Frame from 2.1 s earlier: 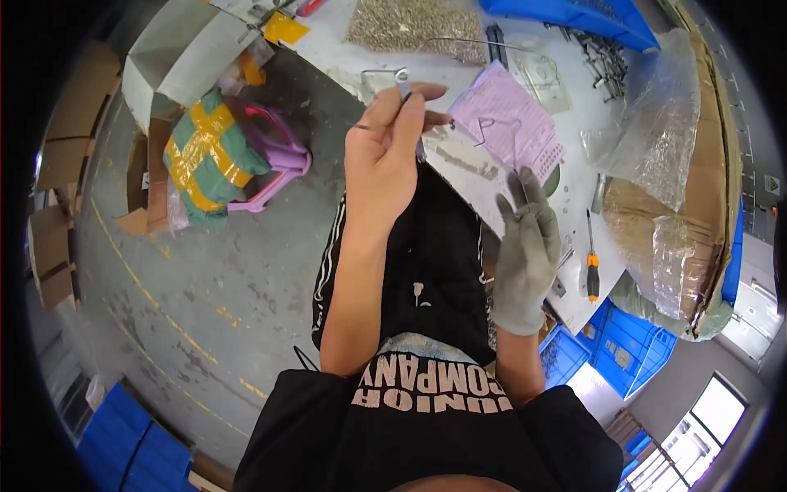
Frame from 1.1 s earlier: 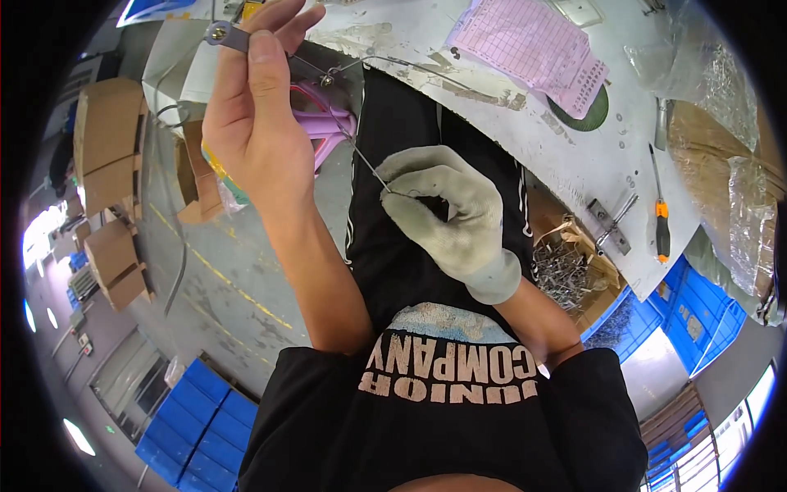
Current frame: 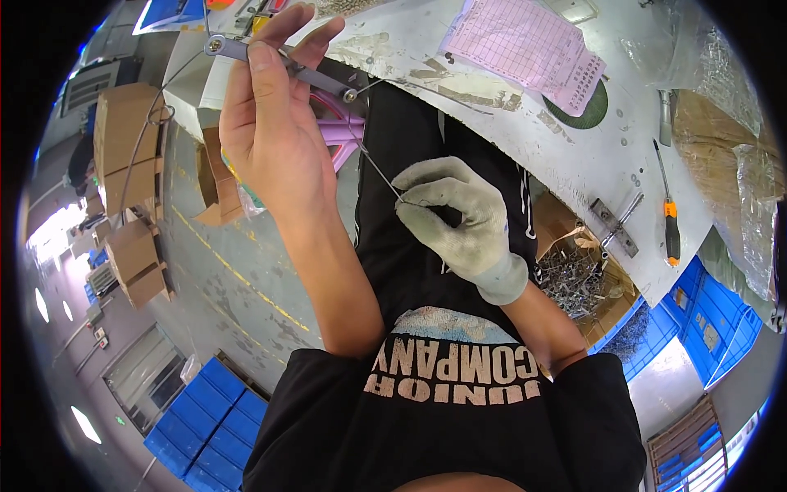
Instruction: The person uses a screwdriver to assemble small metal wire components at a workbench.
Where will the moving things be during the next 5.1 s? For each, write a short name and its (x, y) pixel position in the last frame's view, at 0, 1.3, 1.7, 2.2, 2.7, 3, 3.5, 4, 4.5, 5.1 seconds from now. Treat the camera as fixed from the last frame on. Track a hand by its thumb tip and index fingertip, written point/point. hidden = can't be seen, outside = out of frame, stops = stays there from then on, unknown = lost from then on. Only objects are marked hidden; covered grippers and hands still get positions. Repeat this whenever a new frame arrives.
flat metal bracket with wire springs: (285, 69) (571, 291) (575, 289) (574, 284) (575, 283) (575, 286) (572, 296) (572, 298) (575, 267) (570, 288)
left hand: (250, 51)/(288, 17) (563, 288)/(579, 287) (559, 285)/(574, 281) (558, 285)/(573, 281) (560, 272)/(575, 271) (552, 270)/(572, 271) (561, 271)/(574, 273) (556, 273)/(568, 274) (556, 268)/(573, 271) (554, 266)/(571, 271)
right hand: (412, 214)/(410, 204) (654, 325)/(660, 314) (651, 331)/(654, 321) (651, 331)/(653, 321) (645, 336)/(648, 326) (636, 346)/(640, 335) (620, 369)/(629, 356) (622, 364)/(630, 349) (614, 358)/(621, 348) (605, 319)/(610, 313)

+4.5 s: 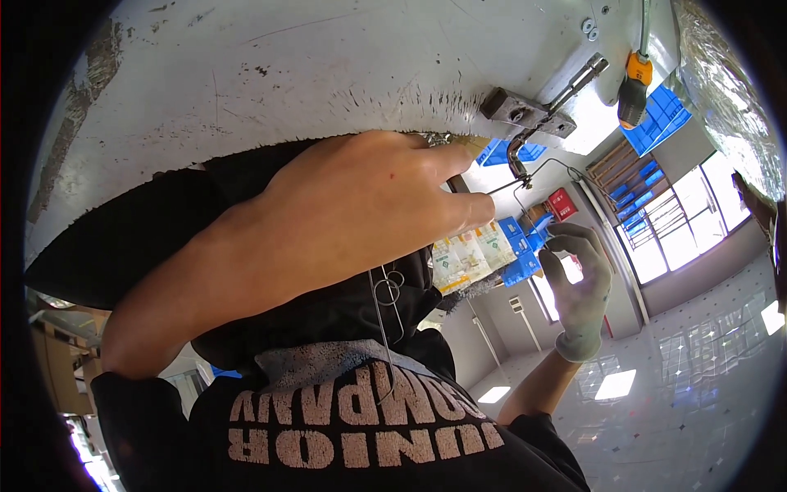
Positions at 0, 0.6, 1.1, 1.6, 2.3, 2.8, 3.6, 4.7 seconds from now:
right hand: (547, 254)/(554, 242) (525, 208)/(529, 192) (518, 207)/(532, 161) (527, 205)/(531, 154) (527, 197)/(519, 171) (521, 196)/(506, 197) (526, 197)/(530, 194) (535, 196)/(527, 181)

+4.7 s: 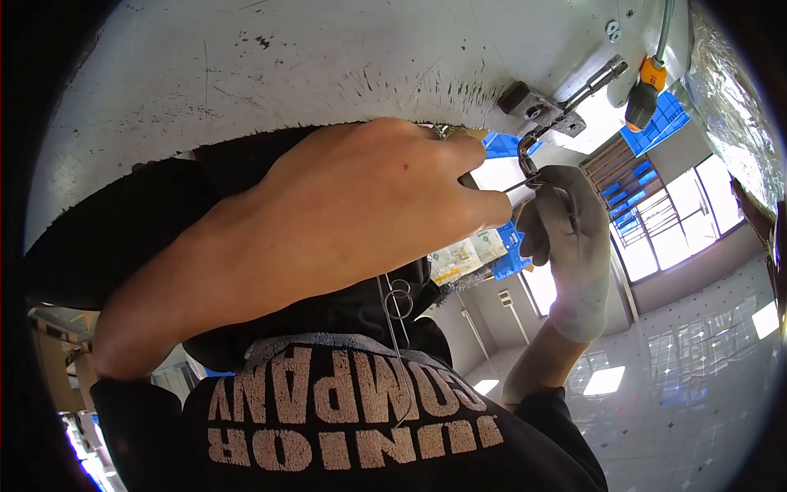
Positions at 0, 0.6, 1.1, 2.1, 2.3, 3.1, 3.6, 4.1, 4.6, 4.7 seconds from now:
flat metal bracket with wire springs: (473, 199) (475, 202) (479, 203) (459, 190) (457, 183) (431, 188) (468, 159) (452, 149) stops
left hand: (424, 211)/(463, 205) (430, 217)/(465, 210) (428, 220)/(461, 211) (315, 199)/(382, 163) (217, 470)/(223, 442) (478, 172)/(536, 131) (506, 166)/(509, 130) (491, 149)/(528, 112) (484, 164)/(518, 144) (484, 162)/(519, 142)
right hand: (543, 193)/(534, 178) (539, 196)/(531, 171) (530, 188)/(525, 186) (535, 184)/(518, 184) (526, 178)/(513, 184) (531, 147)/(501, 170) (538, 130)/(512, 187) (527, 141)/(479, 134) (539, 139)/(487, 114) (543, 143)/(487, 119)

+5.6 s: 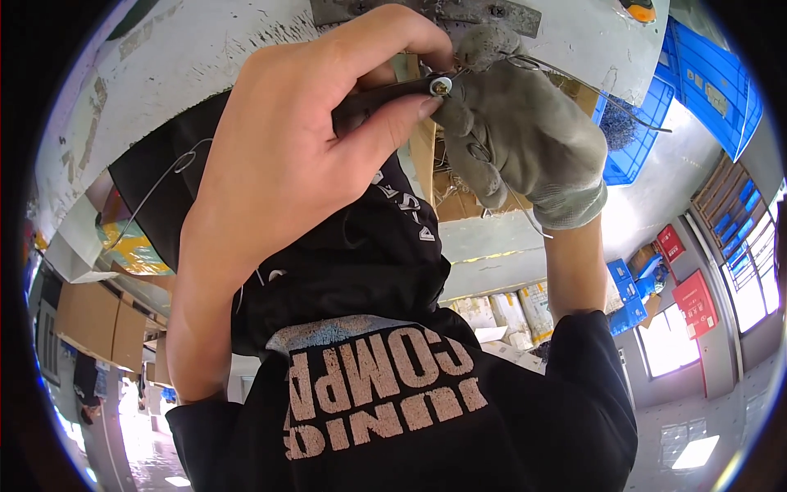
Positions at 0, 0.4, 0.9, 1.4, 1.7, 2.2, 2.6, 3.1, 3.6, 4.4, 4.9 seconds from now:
flat metal bracket with wire springs: (363, 103) (356, 101) (358, 101) (357, 106) (357, 106) (358, 103) (355, 100) (353, 100) (355, 103) (374, 96) (387, 102)
left hand: (416, 102)/(439, 64) (399, 106)/(424, 65) (409, 108)/(423, 59) (411, 109)/(426, 62) (415, 107)/(432, 66) (413, 99)/(430, 63) (420, 89)/(427, 53) (425, 92)/(413, 71) (417, 104)/(428, 59) (417, 96)/(436, 51) (431, 98)/(445, 62)
right hand: (548, 57)/(474, 32) (452, 71)/(435, 54) (464, 68)/(457, 38) (460, 81)/(455, 43) (464, 82)/(459, 39) (460, 89)/(454, 43) (458, 81)/(456, 41) (459, 97)/(452, 40) (451, 85)/(448, 33) (457, 47)/(449, 34) (464, 32)/(456, 15)

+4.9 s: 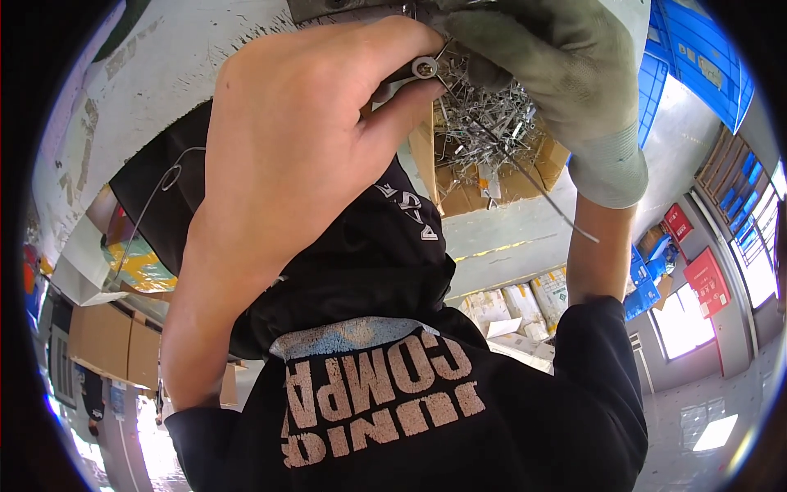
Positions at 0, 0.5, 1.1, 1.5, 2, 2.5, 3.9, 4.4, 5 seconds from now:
flat metal bracket with wire springs: (374, 93) (374, 87) (401, 79) (399, 76) (371, 76) (357, 80) (347, 103) (358, 92) (370, 98)
orange and black screwdriver: outside outside outside outside outside outside outside hidden (675, 248)
left hand: (419, 86)/(429, 47) (421, 83)/(424, 41) (426, 83)/(421, 44) (416, 84)/(413, 47) (413, 86)/(417, 43) (407, 82)/(413, 42) (417, 97)/(407, 82) (425, 85)/(422, 55) (432, 80)/(426, 56)
right hand: (444, 14)/outside (483, 30)/outside (463, 30)/outside (456, 29)/outside (466, 36)/outside (467, 34)/outside outside unknown

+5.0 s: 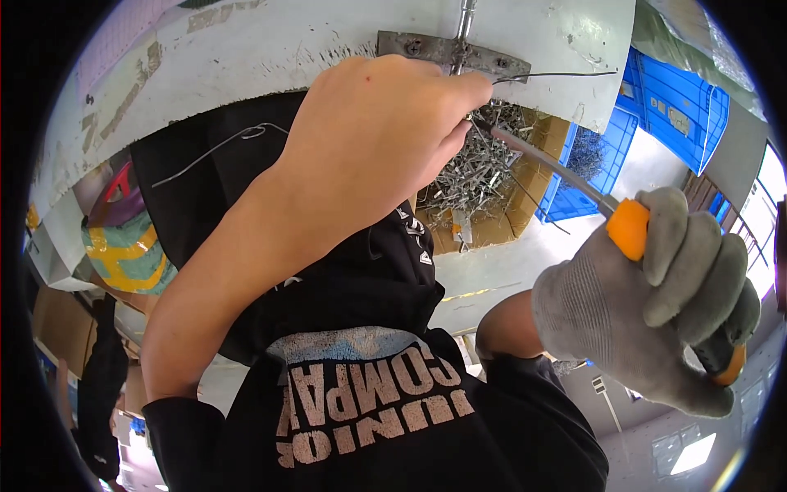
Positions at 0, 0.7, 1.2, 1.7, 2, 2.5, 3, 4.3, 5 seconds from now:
flat metal bracket with wire springs: (412, 129) (413, 126) (411, 125) (415, 126) (410, 125) (412, 126) (427, 116) (379, 128) (415, 124)
orange and black screwdriver: (627, 226) (607, 210) (615, 201) (619, 180) (607, 196) (610, 195) (639, 187) (572, 178) (593, 228)
left hand: (460, 124)/(461, 106) (464, 124)/(459, 109) (455, 120)/(473, 99) (453, 122)/(474, 100) (455, 117)/(472, 100) (465, 119)/(458, 103) (481, 112)/(482, 94) (431, 119)/(427, 105) (458, 116)/(466, 102)

